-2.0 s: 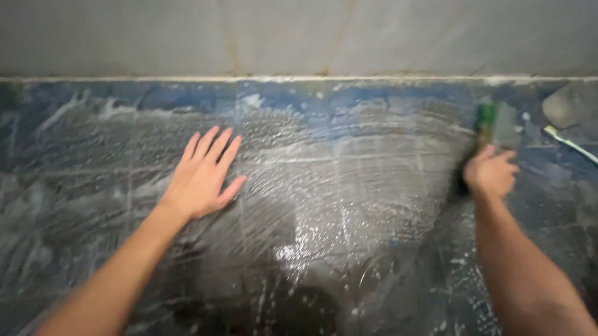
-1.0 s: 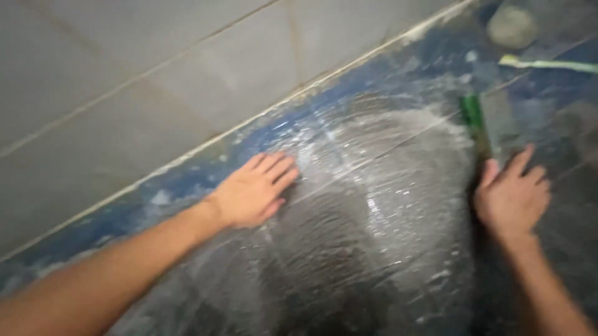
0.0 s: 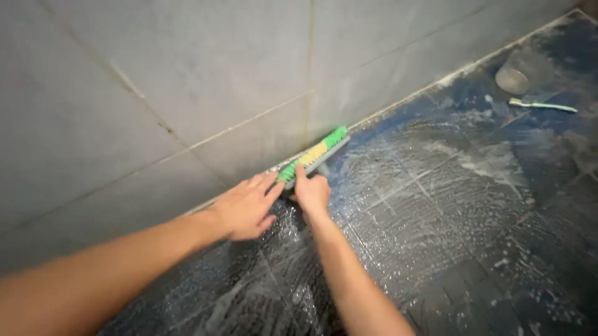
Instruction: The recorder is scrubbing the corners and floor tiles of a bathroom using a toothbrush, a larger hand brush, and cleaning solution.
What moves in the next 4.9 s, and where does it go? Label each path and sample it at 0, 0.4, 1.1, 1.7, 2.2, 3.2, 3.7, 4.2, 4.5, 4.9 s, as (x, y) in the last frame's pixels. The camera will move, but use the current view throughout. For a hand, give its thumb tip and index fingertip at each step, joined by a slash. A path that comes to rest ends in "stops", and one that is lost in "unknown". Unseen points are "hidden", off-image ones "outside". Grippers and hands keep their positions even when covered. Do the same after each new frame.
gray scrub brush with green and yellow bristles: (314, 157) (317, 143) (304, 144) (305, 151) (326, 180) (337, 136) (323, 138) (356, 125) (274, 167) (330, 139)
left hand: (273, 220)/(280, 182) (280, 179)/(291, 157) (273, 173)/(283, 151) (260, 191)/(271, 165) (263, 177)/(270, 169) (283, 190)/(286, 179) (266, 200)/(267, 185) (258, 197)/(281, 173) (251, 223)/(267, 184) (229, 226)/(231, 191)
right hand: (299, 165)/(302, 178) (312, 149)/(331, 143) (306, 155)/(322, 145) (304, 162)/(318, 151) (329, 180)/(326, 164) (334, 149)/(352, 137) (326, 146)/(335, 136) (356, 136)/(364, 131) (278, 182)/(288, 169) (331, 148)/(338, 140)

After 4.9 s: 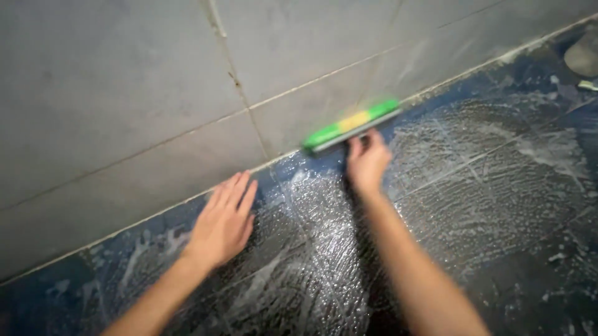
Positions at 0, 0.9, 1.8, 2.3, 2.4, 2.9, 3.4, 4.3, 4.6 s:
gray scrub brush with green and yellow bristles: (354, 126) (356, 122) (340, 124) (389, 99) (417, 87) (242, 170) (404, 92) (323, 141) (423, 173)
left hand: (251, 218)/(252, 182) (264, 223)/(253, 181) (253, 218)/(244, 174) (256, 221)/(246, 176) (255, 217)/(244, 175) (232, 228)/(219, 190) (215, 241)/(206, 198) (227, 225)/(226, 189) (320, 220)/(331, 187)
right hand: (355, 136)/(363, 127) (356, 131)/(361, 123) (341, 131)/(342, 123) (387, 107)/(393, 103) (417, 98)/(427, 92) (237, 181)/(257, 168) (403, 108)/(410, 104) (323, 147)/(333, 143) (429, 176)/(427, 162)

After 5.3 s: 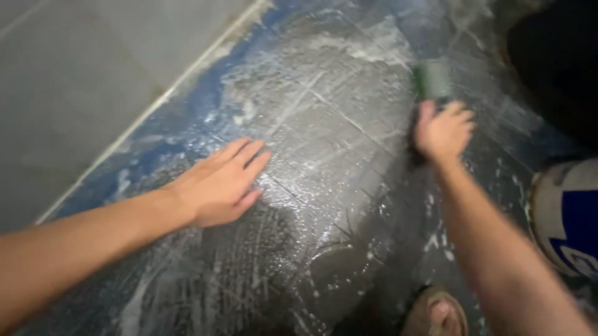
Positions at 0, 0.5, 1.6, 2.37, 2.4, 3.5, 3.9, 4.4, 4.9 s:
gray scrub brush with green and yellow bristles: (433, 101) (419, 75) (480, 145) (494, 144) (496, 149) (363, 144) (431, 150) (411, 151) (420, 174)
clear plastic cup with white paste: outside outside outside outside outside outside outside outside (406, 34)
left hand: (254, 196)/(269, 155) (395, 106)/(413, 70) (473, 147)/(495, 128) (489, 152)/(510, 129) (490, 155)/(510, 131) (346, 70)/(357, 56) (350, 33)/(352, 19) (357, 32)/(367, 25) (365, 55)/(374, 58)
right hand: (427, 103)/(458, 106) (412, 79)/(439, 69) (485, 154)/(516, 145) (500, 159)/(531, 147) (502, 161)/(532, 149) (373, 155)/(391, 134) (432, 154)/(458, 145) (414, 157)/(443, 143) (441, 150)/(470, 147)

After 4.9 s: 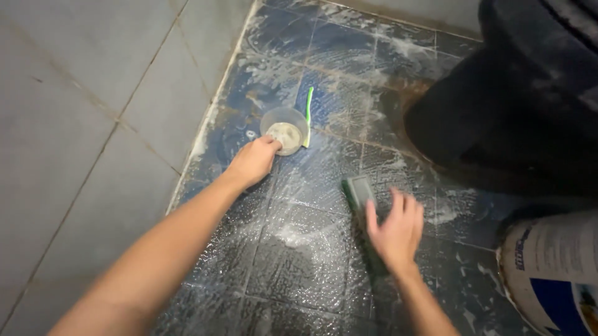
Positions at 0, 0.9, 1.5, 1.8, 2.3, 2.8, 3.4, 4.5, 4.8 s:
clear plastic cup with white paste: (284, 131) (345, 98) outside outside outside outside outside outside outside
green and white toothbrush: (308, 116) (413, 112) outside outside outside outside outside outside outside
left hand: (269, 152)/(278, 148) (317, 126)/(328, 120) outside outside outside outside outside unknown
right hand: (366, 204)/(388, 189) (426, 154)/(427, 152) outside outside outside outside outside unknown

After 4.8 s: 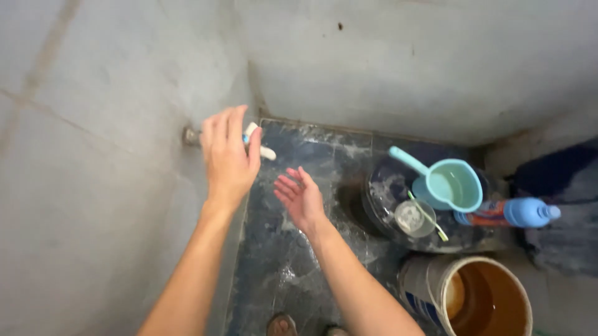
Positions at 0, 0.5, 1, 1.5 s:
white faucet handle with blue cap: (246, 138) (231, 130) (212, 119) (212, 119)
left hand: (257, 127)/(242, 106) (248, 125)/(252, 122) (229, 158)/(229, 151) (275, 156)/(270, 151)
right hand: (301, 169)/(288, 171) (273, 152)/(249, 151) (274, 148)/(271, 160) (267, 144)/(258, 145)

